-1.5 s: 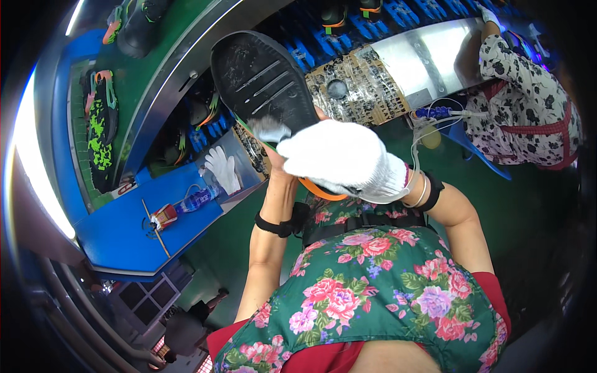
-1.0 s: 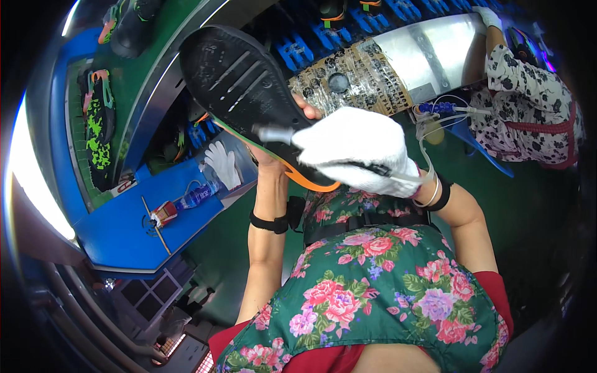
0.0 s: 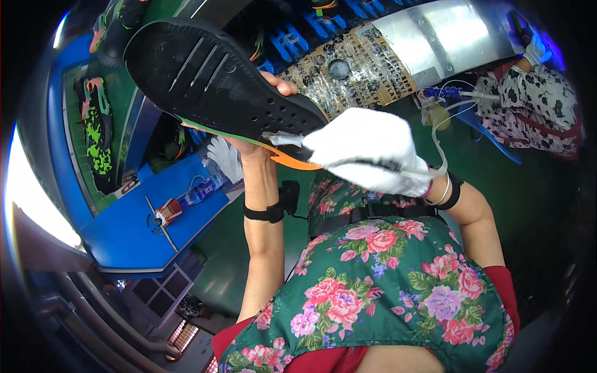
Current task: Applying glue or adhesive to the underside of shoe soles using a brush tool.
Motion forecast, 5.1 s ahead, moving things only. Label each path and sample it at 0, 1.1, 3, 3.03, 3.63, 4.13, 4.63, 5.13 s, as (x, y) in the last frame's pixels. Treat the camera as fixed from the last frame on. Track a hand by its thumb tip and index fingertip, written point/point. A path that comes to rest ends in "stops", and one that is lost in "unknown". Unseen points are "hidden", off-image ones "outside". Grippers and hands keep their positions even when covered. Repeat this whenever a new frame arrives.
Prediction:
black shoe sole with orange and green trim: (226, 95) (211, 98) (274, 88) (280, 91) (333, 105) (322, 108) (314, 105) (325, 111)
glue brush with feed tube: (310, 145) (318, 156) (336, 186) (337, 191) (346, 194) (362, 113) (360, 132) (332, 69)
left hand: (198, 117)/(264, 80) (201, 113)/(244, 73) (233, 93)/(304, 83) (236, 90)/(306, 83) (287, 72)/(347, 88) (298, 106)/(327, 97) (265, 130)/(317, 103) (289, 121)/(346, 93)
right hand: (329, 167)/(318, 159) (331, 180)/(319, 172) (354, 196)/(339, 192) (356, 199)/(341, 195) (366, 202)/(355, 207) (369, 126)/(361, 115) (369, 145)/(365, 138) (354, 127)/(326, 99)

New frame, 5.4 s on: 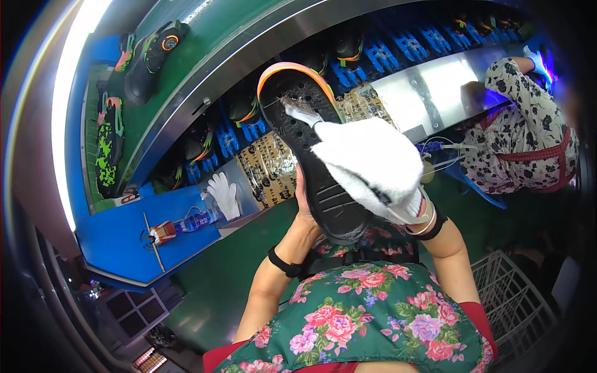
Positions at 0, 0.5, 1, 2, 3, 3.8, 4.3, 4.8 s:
black shoe sole with orange and green trim: (312, 157) (299, 140) (281, 125) (285, 124) (317, 122) (224, 167) hidden hidden
glue brush with feed tube: (322, 129) (310, 170) (319, 162) (326, 198) (333, 215) (368, 159) (336, 175) (351, 170)
left hand: (285, 164)/(329, 144) (269, 151)/(317, 125) (259, 137)/(319, 111) (244, 140)/(305, 98) (270, 122)/(316, 118) (186, 213)/(248, 152) (125, 186)/(135, 155) (121, 140)/(95, 158)
right hand: (337, 170)/(320, 153) (331, 194)/(314, 182) (332, 191)/(320, 182) (336, 220)/(324, 212) (343, 225)/(337, 219) (379, 168)/(376, 160) (338, 179)/(331, 167) (352, 173)/(349, 162)

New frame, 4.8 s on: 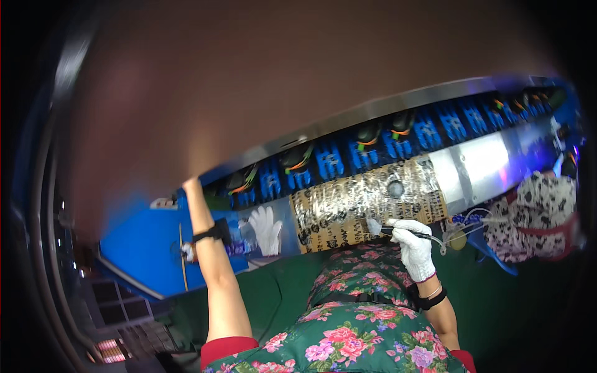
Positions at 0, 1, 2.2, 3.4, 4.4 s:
glue brush with feed tube: (396, 231) (524, 210) (462, 216) (393, 212) (383, 222)
black shoe sole with orange and green trim: hidden (496, 18) (410, 232) (392, 233) (388, 225)
left hand: (184, 144)/(151, 150) (468, 16)/outside (338, 163)/(330, 145) (348, 220)/(389, 202) (328, 210)/(385, 205)
right hand: (397, 234)/(397, 224) (525, 222)/(530, 215) (467, 223)/(469, 209) (396, 240)/(389, 223) (387, 250)/(382, 241)

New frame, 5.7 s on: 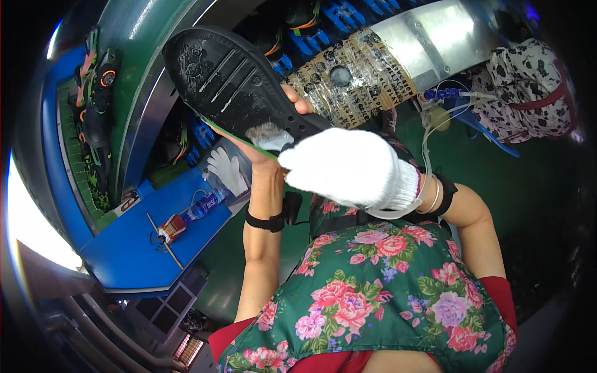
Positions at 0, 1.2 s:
glue brush with feed tube: (294, 149) (312, 156)
black shoe sole with orange and green trim: (247, 98) (227, 103)
left hand: (209, 129)/(278, 90) (174, 137)/(245, 75)
right hand: (313, 174)/(296, 162) (331, 180)/(320, 171)

